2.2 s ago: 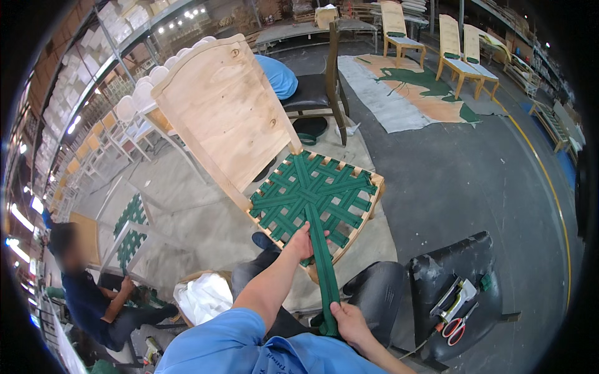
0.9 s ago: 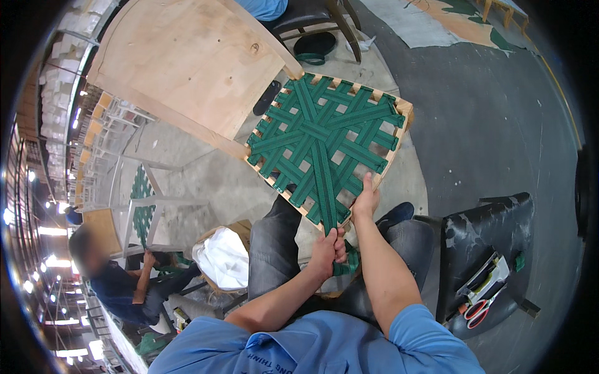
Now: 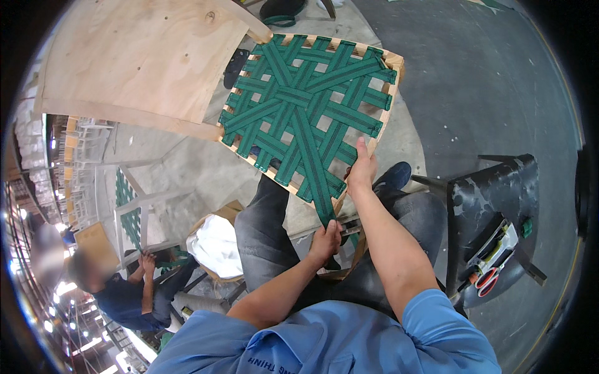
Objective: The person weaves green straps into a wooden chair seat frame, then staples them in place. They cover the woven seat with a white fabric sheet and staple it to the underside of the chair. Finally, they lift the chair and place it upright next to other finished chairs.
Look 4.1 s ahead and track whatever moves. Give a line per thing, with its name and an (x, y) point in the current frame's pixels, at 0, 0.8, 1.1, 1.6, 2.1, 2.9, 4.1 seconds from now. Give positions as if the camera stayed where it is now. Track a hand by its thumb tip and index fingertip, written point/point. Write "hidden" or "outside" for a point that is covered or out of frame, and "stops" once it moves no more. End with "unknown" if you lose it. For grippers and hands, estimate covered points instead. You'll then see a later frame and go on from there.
long green webbing strap: (324, 206) (332, 196) (338, 195) (347, 195) (352, 198) (347, 194) (314, 203)
gray pneumatic staple gun: (495, 247) (499, 245) (513, 236) (371, 219) (341, 210) stops
left hand: (334, 218)/(340, 228) (337, 210)/(341, 222) (343, 209)/(346, 221) (348, 210)/(351, 214) (349, 210)/(352, 212) (351, 210)/(355, 213) (321, 157)/(325, 166)
right hand: (363, 137)/(358, 145) (493, 243)/(496, 252) (508, 238)/(512, 238) (361, 204)/(370, 207) (330, 201)/(338, 204) (321, 207)/(331, 205) (330, 199)/(339, 200)

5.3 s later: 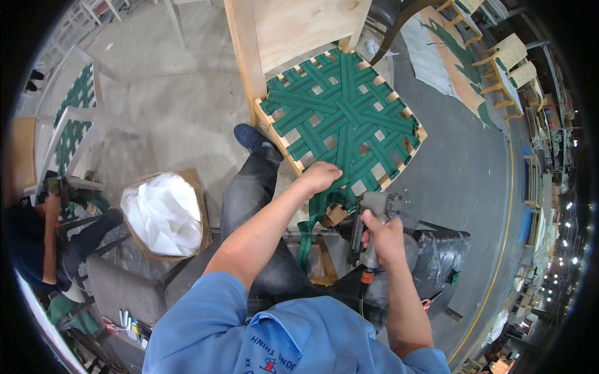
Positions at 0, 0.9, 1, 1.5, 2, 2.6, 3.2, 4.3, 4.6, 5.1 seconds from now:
long green webbing strap: (316, 208) (311, 220) (313, 225) (320, 233) (320, 232) (324, 221) (318, 224) (311, 262) (329, 249) (324, 244)
gray pneumatic staple gun: (372, 223) (447, 268) (443, 278) (440, 286) stops
red-and-white-handled scissors: (427, 304) (427, 304) (427, 304) (414, 308) (430, 308) (372, 214) (345, 209) (442, 312) stops
left hand: (342, 171)/(344, 180) (339, 190)/(335, 184) (334, 197)/(329, 186) (328, 215)/(319, 212) (329, 217)/(325, 217) (340, 178)/(340, 189) (335, 188)/(332, 196) (323, 242)/(324, 240) (336, 226)/(337, 230) (319, 216)/(326, 213)
right hand: (364, 211)/(364, 213) (459, 253)/(451, 256) (459, 261)/(452, 261) (425, 287)/(421, 289) (431, 302)/(433, 297) (370, 223)/(371, 207) (343, 219)/(343, 200) (430, 231)/(433, 227) (407, 163)/(396, 169) (395, 155)/(385, 157)

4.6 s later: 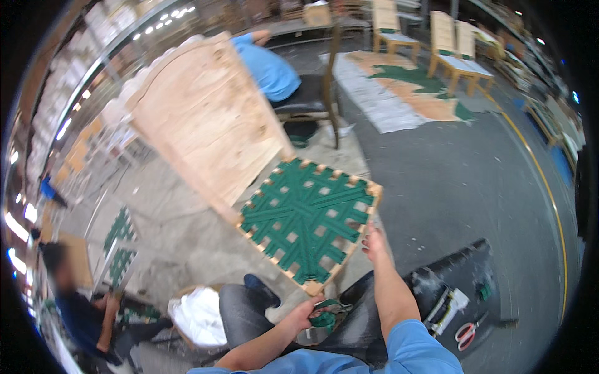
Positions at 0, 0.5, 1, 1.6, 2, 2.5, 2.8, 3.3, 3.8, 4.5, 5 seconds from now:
wooden chair with green woven seat: (279, 196) (270, 196) (267, 204) (277, 204) (272, 209) stops
long green webbing strap: (324, 315) (319, 312) (303, 322) (295, 320) (316, 317) (296, 285) (312, 288) (340, 305) (295, 262) (290, 259) (291, 258)
gray pneumatic staple gun: (446, 309) (446, 309) (446, 309) (446, 309) (446, 309) (446, 309) (446, 309) (446, 309) (449, 307) (464, 249) (346, 173)
left hand: (322, 295)/(327, 299) (306, 292)/(313, 288) (288, 300)/(295, 298) (276, 304)/(279, 300) (310, 317)/(315, 306) (295, 272)/(299, 267) (314, 274)/(316, 265) (336, 310)/(340, 309) (310, 202)/(307, 209) (305, 187)/(301, 188) (303, 188)/(300, 187)
right hand: (369, 219)/(373, 227) (358, 218)/(355, 223) (365, 241)/(362, 247) (342, 262)/(338, 262) (323, 287)/(321, 288) (329, 282)/(320, 290) (320, 256)/(321, 250) (362, 295)/(357, 300) (449, 305)/(455, 313) (463, 245)/(468, 244) (352, 202)/(342, 168)

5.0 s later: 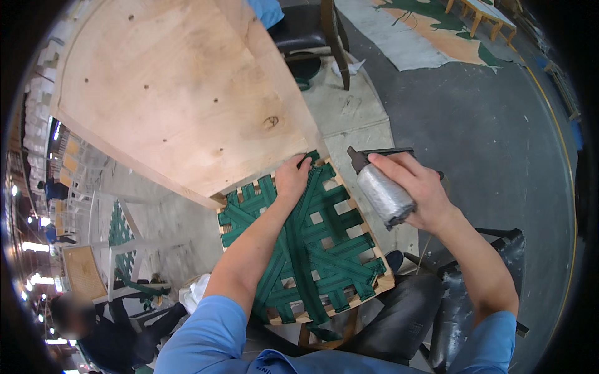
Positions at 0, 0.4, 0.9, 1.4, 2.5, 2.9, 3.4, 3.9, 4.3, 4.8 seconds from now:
long green webbing strap: (299, 254) (303, 257) (303, 258) (303, 258) (303, 256) (302, 257) (302, 258) (291, 250) (236, 272) (245, 262)
gray pneumatic staple gun: (386, 185) (354, 181) (344, 175) (343, 174) (338, 171) (339, 171) (338, 172) (335, 206) (327, 205) (333, 208)
left hand: (310, 158)/(306, 156) (314, 155)/(309, 153) (316, 154)/(310, 152) (315, 154)/(309, 151) (316, 155)/(312, 153) (313, 154)/(312, 151) (312, 156)/(311, 152) (297, 232)/(308, 226) (231, 224)/(237, 226) (222, 199)/(223, 194)
right hand: (384, 206)/(374, 156) (362, 196)/(340, 167) (353, 180)/(330, 164) (354, 177)/(330, 164) (352, 172)/(326, 160) (355, 176)/(326, 161) (352, 174)/(326, 164) (343, 210)/(319, 198) (344, 209)/(317, 191) (358, 210)/(326, 188)

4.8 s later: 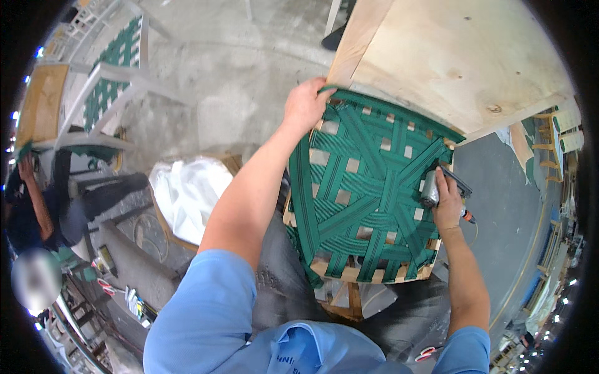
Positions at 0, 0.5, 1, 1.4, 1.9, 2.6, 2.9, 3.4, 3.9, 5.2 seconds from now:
long green webbing strap: (301, 178) (312, 173) (314, 170) (314, 169) (312, 169) (310, 168) (308, 168) (309, 169) (308, 166) (298, 224)
gray pneumatic staple gun: (437, 187) (439, 182) (364, 136) (358, 124) (356, 124) (359, 118) (360, 121) (359, 124) (375, 149) (431, 317)
left hand: (333, 89)/(329, 83) (334, 82)/(331, 80) (334, 82)/(329, 80) (334, 81)/(330, 81) (331, 83)/(331, 80) (331, 81)/(328, 80) (331, 81)/(328, 79) (332, 82)/(328, 80) (333, 85)/(329, 80) (308, 211)/(315, 206)
right hand: (438, 200)/(439, 166) (440, 195)/(440, 160) (362, 147)/(347, 108) (360, 140)/(339, 100) (361, 141)/(337, 101) (363, 131)/(338, 92) (362, 132)/(338, 95) (361, 138)/(338, 101) (381, 165)/(360, 125) (435, 331)/(436, 333)

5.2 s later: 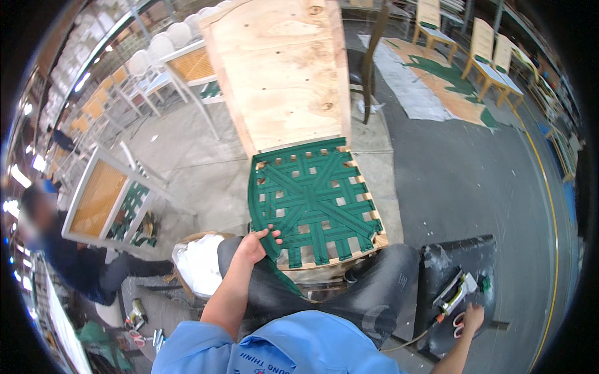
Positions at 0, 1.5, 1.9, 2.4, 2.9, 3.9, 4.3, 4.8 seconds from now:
long green webbing strap: (265, 238) (264, 215) (262, 215) (238, 171) (243, 168) (366, 238) (348, 261) (331, 281)
red-and-white-handled scissors: (461, 322) (219, 154) (222, 159) hidden hidden hidden hidden (464, 318)
left hand: (266, 227)/(273, 225) (248, 187)/(246, 185) (246, 186)/(243, 184) (238, 182)/(237, 181) (243, 172)/(243, 172) (359, 239)/(359, 225) (330, 259)/(329, 253) (319, 289)/(324, 287)
right hand: (469, 303)/(475, 306) (261, 143)/(257, 141) (262, 146)/(264, 144) (270, 151)/(275, 149) (318, 176)/(317, 172) (428, 263)/(438, 258) (443, 286)/(452, 280) (458, 311)/(472, 309)

